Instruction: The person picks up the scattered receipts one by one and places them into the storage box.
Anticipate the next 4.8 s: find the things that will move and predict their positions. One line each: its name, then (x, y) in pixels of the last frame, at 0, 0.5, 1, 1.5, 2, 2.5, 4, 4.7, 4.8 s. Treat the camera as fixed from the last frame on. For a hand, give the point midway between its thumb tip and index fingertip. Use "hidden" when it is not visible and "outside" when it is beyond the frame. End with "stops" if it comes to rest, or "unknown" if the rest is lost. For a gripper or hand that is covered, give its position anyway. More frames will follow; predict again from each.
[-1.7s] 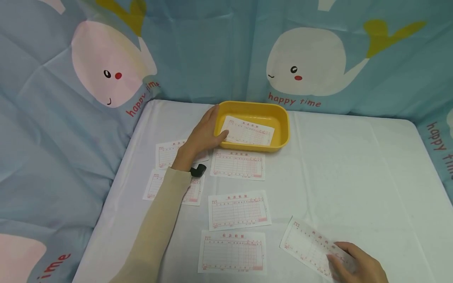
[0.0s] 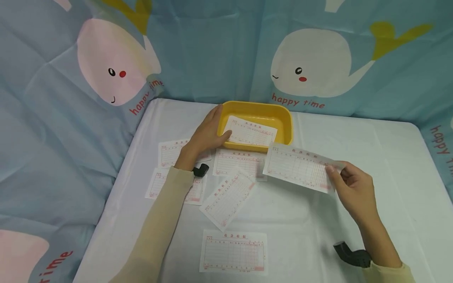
white receipt with red print: (302, 167) (286, 134) (268, 117) (255, 117) (243, 119) (247, 120) stops
white receipt with red print: (229, 198) (229, 198) (229, 198) (229, 198) (229, 198) (229, 198) (229, 198) (232, 182) (232, 182)
right hand: (324, 168) (305, 136) (286, 118) (271, 118) (265, 119) (267, 120) (226, 188) (232, 187) (233, 186)

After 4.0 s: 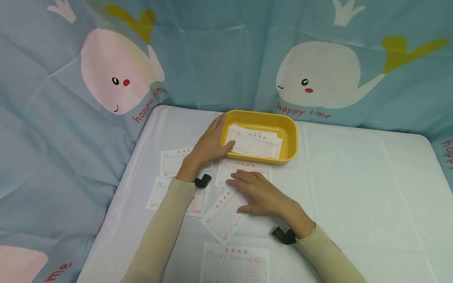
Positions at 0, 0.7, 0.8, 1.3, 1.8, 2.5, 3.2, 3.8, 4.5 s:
white receipt with red print: (229, 211) (234, 207) (235, 208) (237, 207) (242, 210) (254, 213) (263, 193) (268, 158) (267, 139)
right hand: (228, 199) (235, 198) (236, 197) (248, 195) (257, 207) (269, 212) (285, 197) (287, 161) (282, 136)

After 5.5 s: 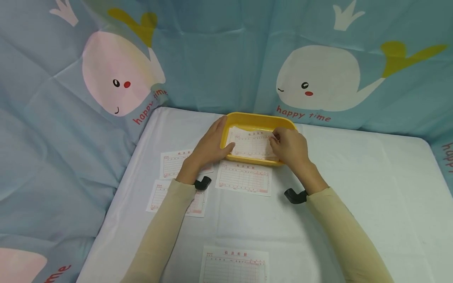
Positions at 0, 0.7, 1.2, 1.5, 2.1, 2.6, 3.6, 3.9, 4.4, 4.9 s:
white receipt with red print: (235, 267) (235, 267) (235, 267) (235, 267) (235, 267) (235, 267) (237, 270) (238, 264) (242, 260) (260, 230)
right hand: (268, 138) (274, 133) (268, 166) (260, 190) (251, 239) (245, 268) (252, 275) (254, 268) (263, 250) (277, 228)

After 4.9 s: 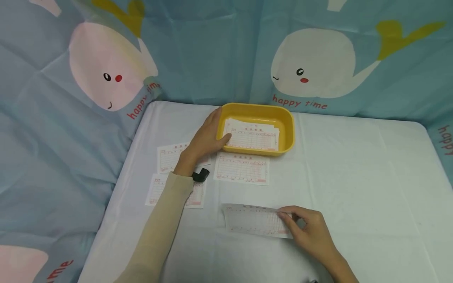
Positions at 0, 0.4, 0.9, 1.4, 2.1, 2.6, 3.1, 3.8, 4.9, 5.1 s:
white receipt with red print: (258, 220) (264, 200) (269, 153) (260, 122) (252, 129) (251, 134) stops
right hand: (276, 218) (284, 197) (290, 152) (277, 120) (268, 125) (271, 128) (263, 164) (254, 171) (258, 179) (258, 179)

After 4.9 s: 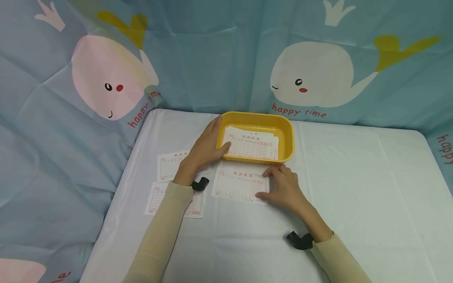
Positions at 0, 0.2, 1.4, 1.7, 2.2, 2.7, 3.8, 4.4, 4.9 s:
white receipt with red print: (241, 184) (241, 184) (252, 176) (257, 167) (257, 144) (258, 132) (250, 143) stops
right hand: (257, 187) (257, 187) (272, 182) (280, 173) (280, 147) (274, 130) (255, 135) (255, 149) (278, 137)

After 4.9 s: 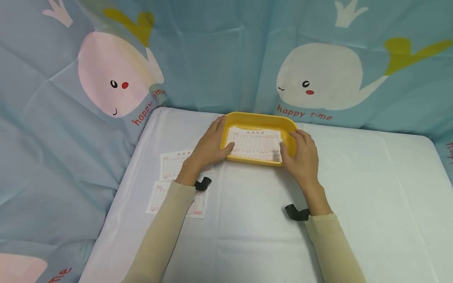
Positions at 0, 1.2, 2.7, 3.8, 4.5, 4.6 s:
left hand: (225, 128) (224, 128) (151, 185) (150, 199) (148, 202) (147, 203)

